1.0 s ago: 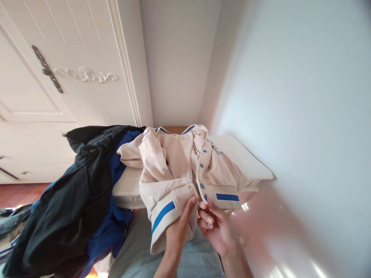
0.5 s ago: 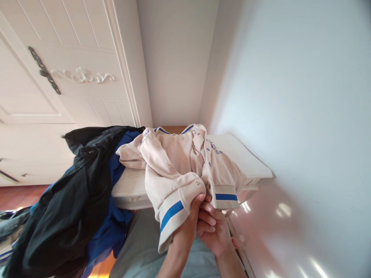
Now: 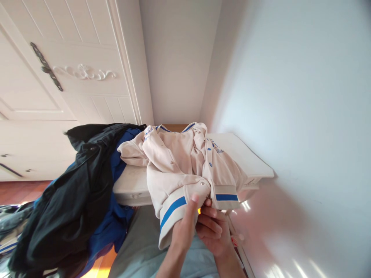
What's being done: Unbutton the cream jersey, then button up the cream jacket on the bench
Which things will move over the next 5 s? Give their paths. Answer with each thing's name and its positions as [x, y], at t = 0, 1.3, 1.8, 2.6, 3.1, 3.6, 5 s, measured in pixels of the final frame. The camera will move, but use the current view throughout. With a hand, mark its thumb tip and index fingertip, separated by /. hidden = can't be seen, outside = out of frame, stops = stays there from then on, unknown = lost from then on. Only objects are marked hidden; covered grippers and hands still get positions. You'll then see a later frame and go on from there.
left hand: [197, 195]/[196, 201] [205, 201]/[205, 228] [200, 204]/[200, 229] [208, 212]/[207, 226] unknown
right hand: [209, 208]/[207, 206] [204, 208]/[204, 231] [204, 210]/[202, 233] [202, 209]/[203, 230] unknown

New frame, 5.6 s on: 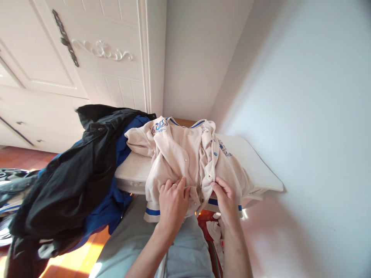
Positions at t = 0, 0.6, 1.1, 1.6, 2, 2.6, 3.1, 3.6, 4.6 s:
left hand: [187, 187]/[185, 179] [189, 192]/[186, 185] [181, 184]/[180, 182] [191, 195]/[191, 184] [198, 193]/[196, 191] [196, 203]/[199, 186] [195, 193]/[194, 195] [199, 195]/[197, 205] [201, 201]/[207, 194]
right hand: [212, 181]/[208, 179] [209, 189]/[215, 172] [210, 195]/[222, 177] [204, 198]/[210, 185] [211, 202]/[216, 189] [208, 198]/[212, 187] [212, 201]/[219, 188] [208, 200]/[214, 186] [209, 193]/[224, 178]

